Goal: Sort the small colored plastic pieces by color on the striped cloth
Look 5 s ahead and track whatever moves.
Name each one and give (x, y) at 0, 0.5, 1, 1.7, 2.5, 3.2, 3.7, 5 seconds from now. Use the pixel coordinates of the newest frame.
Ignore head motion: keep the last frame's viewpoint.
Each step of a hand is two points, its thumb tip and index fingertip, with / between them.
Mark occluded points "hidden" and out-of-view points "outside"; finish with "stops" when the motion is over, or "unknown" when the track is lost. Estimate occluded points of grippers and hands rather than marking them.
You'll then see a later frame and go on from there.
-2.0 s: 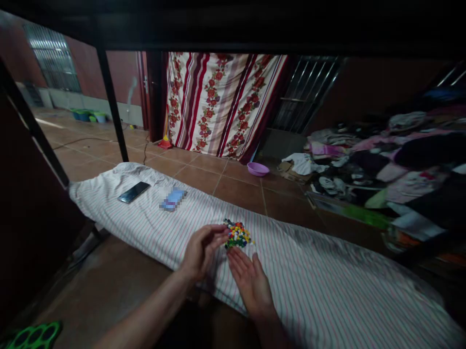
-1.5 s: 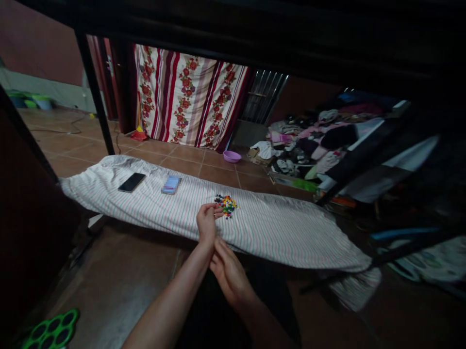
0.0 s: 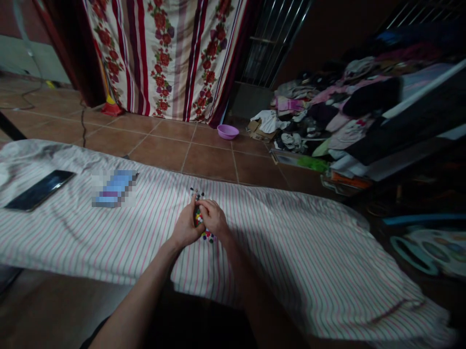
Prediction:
pile of small multicolored plastic pieces: (202, 219) (206, 221) (208, 220) (205, 221) (205, 222) (205, 228) (207, 228) (200, 220)
left hand: (204, 223)/(196, 195) (203, 242)/(197, 208) (203, 230)/(204, 200) (199, 223)/(204, 204) (197, 196)/(197, 190) (206, 206)/(212, 202) (199, 227)/(207, 213) (194, 226)/(193, 202)
right hand: (201, 207)/(193, 204) (212, 235)/(216, 211) (208, 227)/(209, 204) (210, 214)/(201, 212) (223, 214)/(218, 219) (211, 209)/(205, 197) (210, 219)/(203, 209) (197, 223)/(191, 209)

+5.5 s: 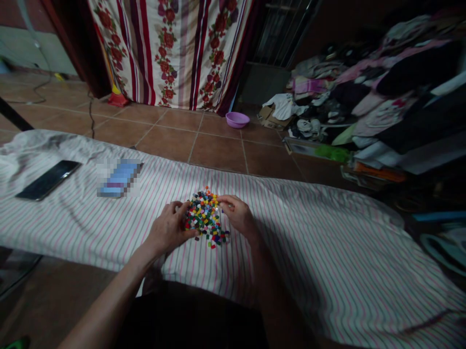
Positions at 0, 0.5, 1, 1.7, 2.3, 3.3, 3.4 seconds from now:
left hand: (195, 231)/(190, 203) (199, 221)/(196, 196) (192, 212)/(191, 197) (190, 233)/(191, 208) (191, 227)/(197, 216) (242, 273)/(246, 247) (241, 273)/(247, 247)
right hand: (223, 204)/(215, 202) (218, 207)/(207, 190) (205, 212)/(190, 198) (217, 235)/(214, 215) (223, 208)/(216, 201) (242, 219)/(241, 205) (244, 218)/(244, 204)

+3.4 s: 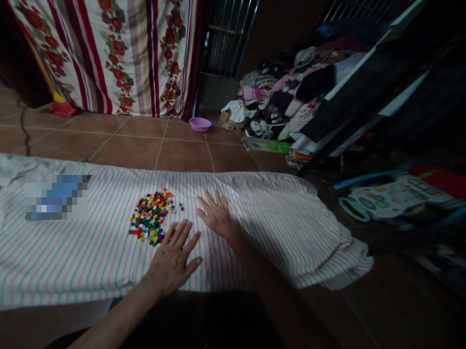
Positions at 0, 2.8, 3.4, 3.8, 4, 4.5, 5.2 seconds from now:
pile of small multicolored plastic pieces: (152, 215) (152, 215) (148, 212) (151, 213) (150, 214) (150, 215) (137, 216)
left hand: (199, 259)/(202, 234) (187, 260)/(192, 238) (150, 232)/(142, 209) (142, 224)/(132, 203) (144, 223)/(138, 197) (125, 213)/(127, 201) (127, 223)/(131, 206)

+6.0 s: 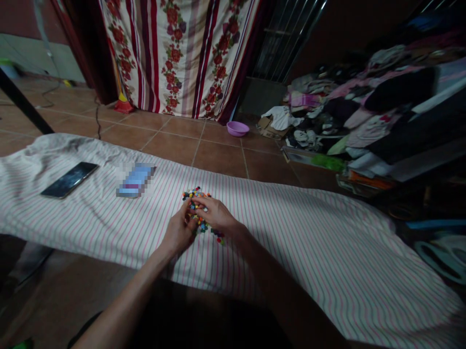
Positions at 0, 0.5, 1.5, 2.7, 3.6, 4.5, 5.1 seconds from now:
left hand: (194, 218)/(192, 199) (185, 210)/(184, 201) (192, 221)/(193, 204) (196, 232)/(191, 210) (207, 227)/(209, 221) (187, 221)/(188, 205) (189, 219)/(190, 204)
right hand: (196, 209)/(189, 201) (188, 199)/(188, 196) (212, 207)/(202, 201) (212, 231)/(213, 215) (219, 208)/(215, 203) (194, 216)/(193, 201) (193, 218)/(190, 202)

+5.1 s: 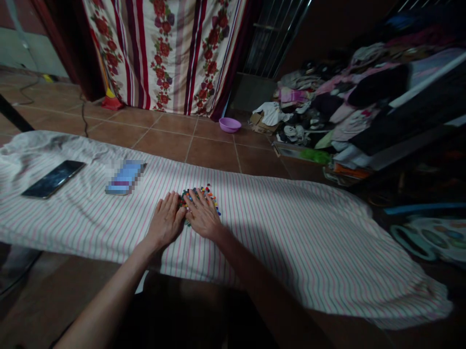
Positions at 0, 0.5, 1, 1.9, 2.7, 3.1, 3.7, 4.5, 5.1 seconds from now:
left hand: (181, 213)/(182, 199) (184, 215)/(187, 202) (195, 218)/(197, 207) (199, 221)/(198, 204) (199, 240)/(200, 217) (207, 236)/(207, 214) (209, 233)/(208, 212) (194, 216)/(193, 201) (194, 210)/(196, 201)
right hand: (185, 212)/(182, 197) (187, 211)/(185, 196) (197, 209)/(196, 195) (199, 206)/(196, 194) (222, 226)/(214, 213) (222, 225)/(213, 212) (222, 222)/(213, 211) (223, 213)/(214, 202) (223, 208)/(218, 201)

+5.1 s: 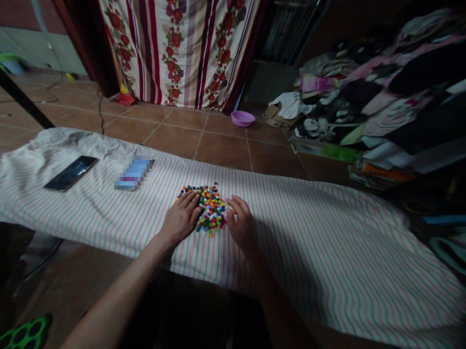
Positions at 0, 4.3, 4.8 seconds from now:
left hand: (199, 209)/(201, 199) outside outside

